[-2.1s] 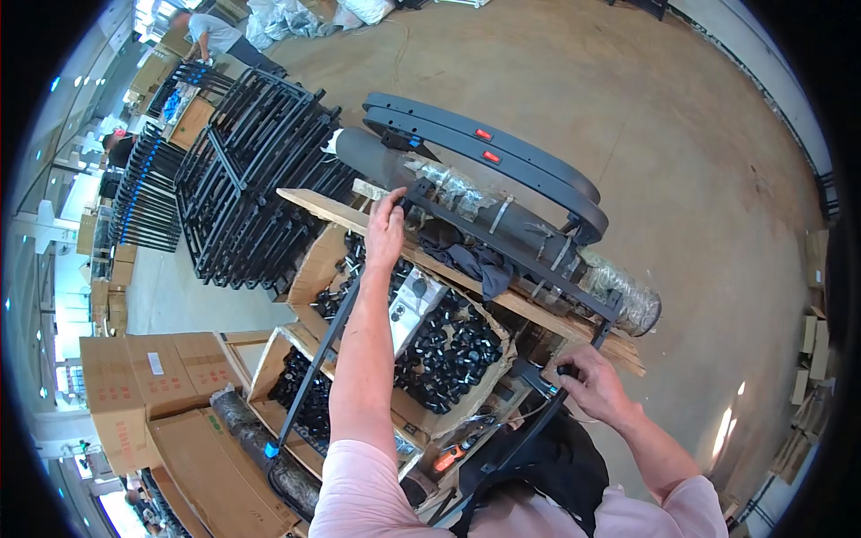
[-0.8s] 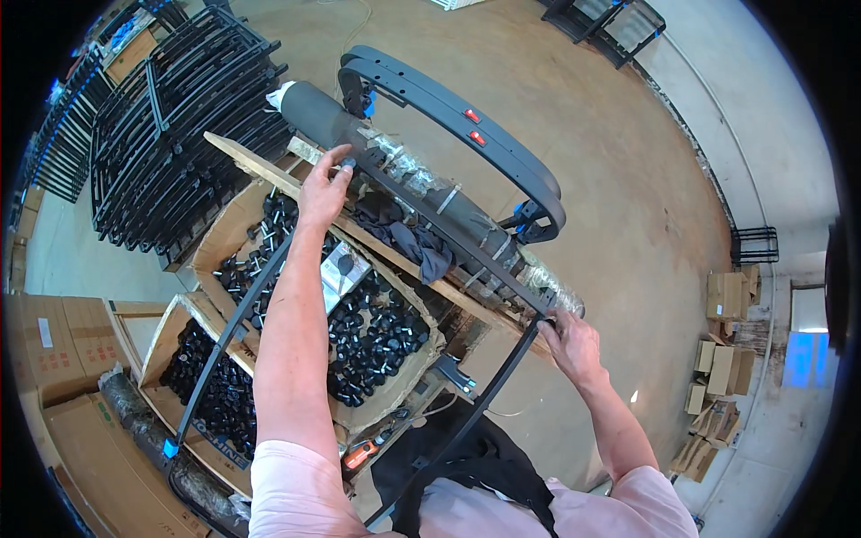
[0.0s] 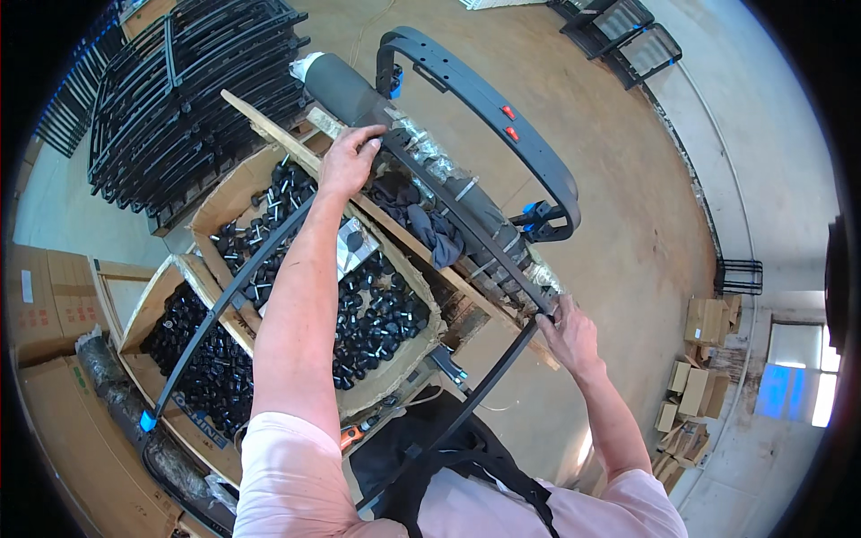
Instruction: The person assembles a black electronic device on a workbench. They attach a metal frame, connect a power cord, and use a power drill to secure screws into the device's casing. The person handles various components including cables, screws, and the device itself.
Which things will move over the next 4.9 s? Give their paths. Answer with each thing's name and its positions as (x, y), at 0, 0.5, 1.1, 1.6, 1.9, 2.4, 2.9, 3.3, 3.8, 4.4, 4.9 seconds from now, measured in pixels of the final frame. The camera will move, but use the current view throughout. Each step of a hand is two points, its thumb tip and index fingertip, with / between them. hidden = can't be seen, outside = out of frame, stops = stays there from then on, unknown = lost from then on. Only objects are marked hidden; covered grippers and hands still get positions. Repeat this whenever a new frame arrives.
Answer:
left hand: (380, 142)/(377, 128) (379, 141)/(376, 130) (383, 147)/(380, 134) (401, 149)/(375, 120) (287, 142)/(265, 137) (294, 143)/(269, 142) (395, 145)/(373, 140) (279, 159)/(274, 158) (283, 191)/(280, 191) (272, 189)/(273, 188) (282, 194)/(272, 185)
right hand: (540, 317)/(558, 305) (553, 342)/(562, 321) (560, 343)/(564, 333) (539, 319)/(557, 328) (537, 315)/(555, 328) (536, 316)/(553, 330) (540, 324)/(556, 317) (541, 326)/(554, 317) (543, 328)/(553, 319) (538, 325)/(544, 317) (538, 324)/(542, 314)

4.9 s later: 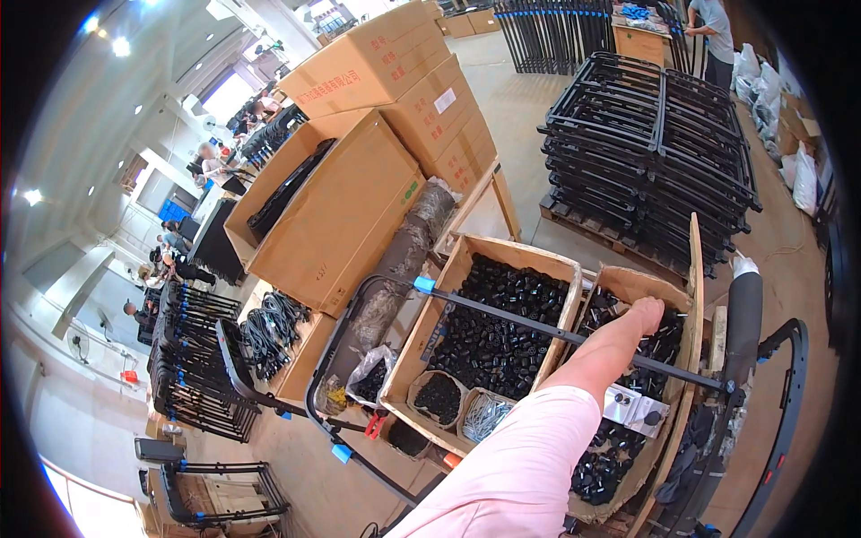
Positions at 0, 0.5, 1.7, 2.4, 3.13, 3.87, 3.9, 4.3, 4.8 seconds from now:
black threaded knob: hidden (651, 292) (524, 500) (586, 318) (569, 315) (572, 307) (572, 303) (575, 303) (584, 309)
black threaded knob: hidden (645, 306) (446, 496) (429, 492) (434, 507) (468, 524) (470, 523) stops
left hand: (656, 324)/(658, 310) (646, 289)/(643, 281) (439, 488)/(456, 491) (428, 499)/(440, 487) (433, 514)/(440, 499) (459, 536)/(473, 524) (461, 535)/(475, 523) (465, 527)/(478, 519) (471, 529)/(482, 522)
right hand: outside outside (516, 508)/(532, 494) (583, 330)/(582, 312) (565, 317)/(583, 312) (567, 307)/(577, 300) (572, 306)/(581, 298) (570, 308)/(586, 300) (576, 300)/(593, 297)

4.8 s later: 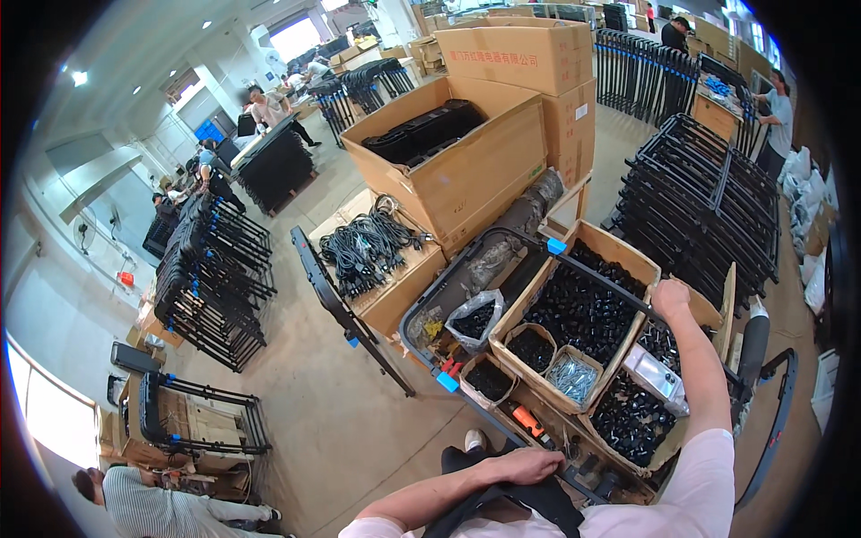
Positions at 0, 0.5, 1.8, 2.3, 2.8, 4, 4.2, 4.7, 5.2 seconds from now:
black threaded knob: (657, 301) (658, 300) (655, 301) (655, 304) (650, 310) (591, 289) stops
black power cord: hidden hidden hidden hidden hidden (407, 239) (420, 231) (370, 194) (350, 192)
left hand: (556, 471)/(563, 466) (547, 477)/(562, 464) (560, 474)/(568, 466) (547, 471)/(560, 462) (554, 472)/(564, 465) (401, 226)/(399, 232) (412, 217)/(410, 228) (381, 200)/(380, 205) (354, 200)/(360, 195)
right hand: (654, 292)/(663, 294) (660, 313)/(663, 305) (659, 310)/(661, 306) (658, 312)/(659, 309) (648, 307)/(653, 304) (569, 486)/(580, 489) (571, 486)/(582, 486) (580, 478)/(587, 482) (573, 481)/(583, 484)

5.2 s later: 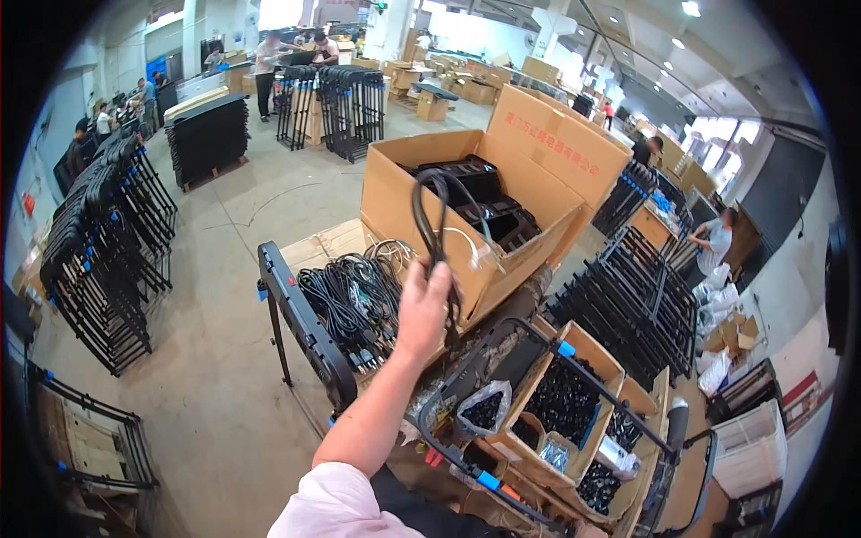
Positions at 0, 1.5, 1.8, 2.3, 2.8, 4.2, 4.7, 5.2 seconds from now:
black power cord: (437, 256) (524, 478) (526, 469) (517, 470) (512, 483) (559, 536) (503, 520) (427, 488)
left hand: (447, 273)/(449, 264) (518, 483)/(514, 486) (513, 478)/(512, 483) (506, 478)/(501, 490) (512, 490)/(501, 505) (548, 522)/(557, 512) (501, 496)/(497, 493) (430, 463)/(429, 464)
right hand: (577, 536)/(581, 536) (557, 532)/(569, 530) (552, 510)/(555, 511) (585, 435)/(571, 428) (618, 415)/(610, 414) (567, 537)/outside (508, 521)/(496, 527) (431, 491)/(422, 497)

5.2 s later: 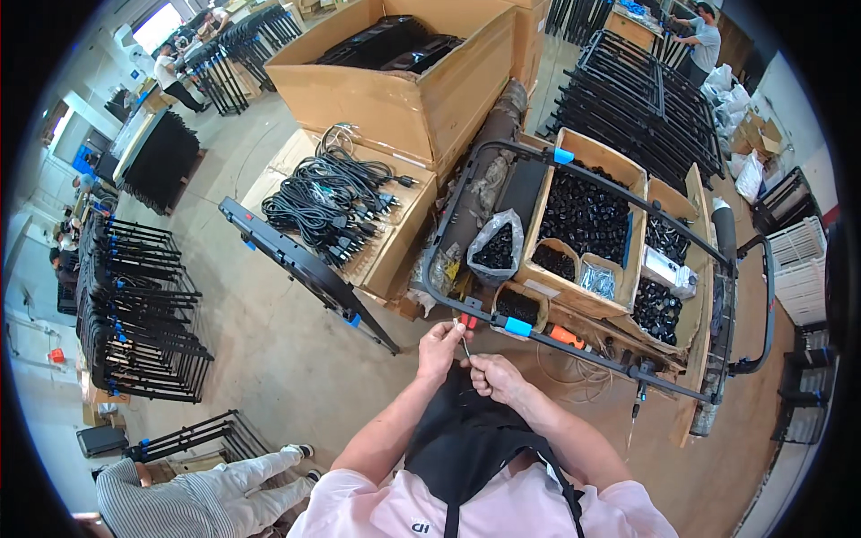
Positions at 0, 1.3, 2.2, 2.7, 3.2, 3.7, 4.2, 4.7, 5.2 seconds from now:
black power cord: (468, 354) (455, 344) (454, 344) (446, 342) (447, 334) (445, 335) (444, 334) (451, 319) (457, 282)
left hand: (462, 326)/(463, 327) (454, 321)/(466, 324) (453, 320)/(457, 326) (447, 321)/(449, 327) (426, 332)/(420, 332) (444, 368)/(447, 373) (434, 361)/(442, 365) (439, 349)/(445, 352) (452, 319)/(459, 325)
right hand: (473, 356)/(465, 366) (459, 350)/(451, 361) (459, 352)/(450, 362) (450, 348)/(440, 357) (455, 332)/(443, 340) (457, 332)/(460, 333) (476, 274)/(474, 287) (473, 250)/(475, 261) (459, 235)/(463, 237)

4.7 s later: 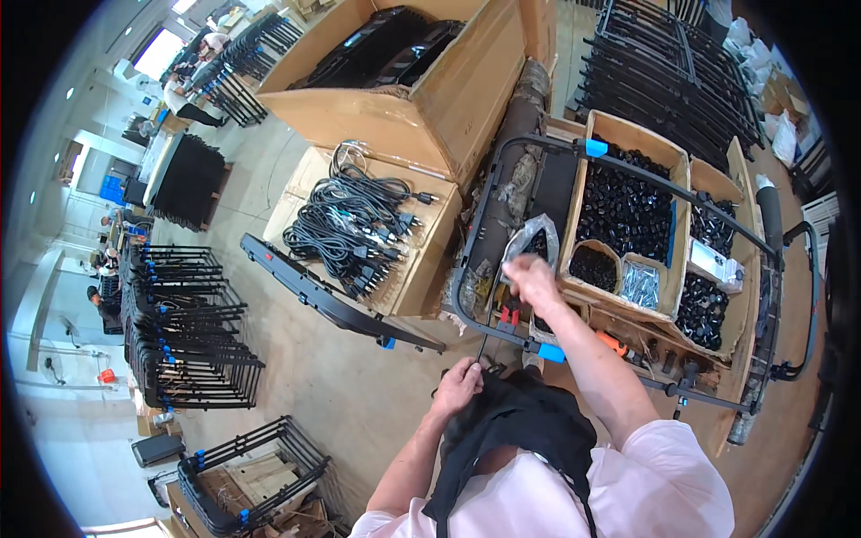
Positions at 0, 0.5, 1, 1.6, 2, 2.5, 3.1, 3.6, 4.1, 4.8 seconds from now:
black power cord: (487, 336) (492, 296) (500, 294) (501, 296) (499, 295) (506, 307) (504, 310) (506, 306) (481, 333) (480, 341)
small black plastic cord clip: hidden hidden hidden hidden (536, 263) (523, 360) (491, 343) (489, 344) (476, 330) (477, 338)
left hand: (477, 366)/(483, 367) (489, 336)/(496, 340) (494, 332)/(501, 338) (492, 334)/(499, 340) (492, 334)/(500, 340) (494, 335)/(500, 341) (490, 332)/(494, 339) (487, 340)/(489, 351) (488, 342)/(491, 337) (484, 347)/(491, 343)
right hand: (506, 264)/(509, 274) (490, 246)/(495, 246) (522, 236)/(525, 239) (542, 271)/(546, 265) (540, 271)/(541, 264) (525, 363)/(525, 359) (498, 334)/(492, 334) (496, 348)/(494, 336) (488, 343)/(484, 334) (485, 341)/(487, 330)

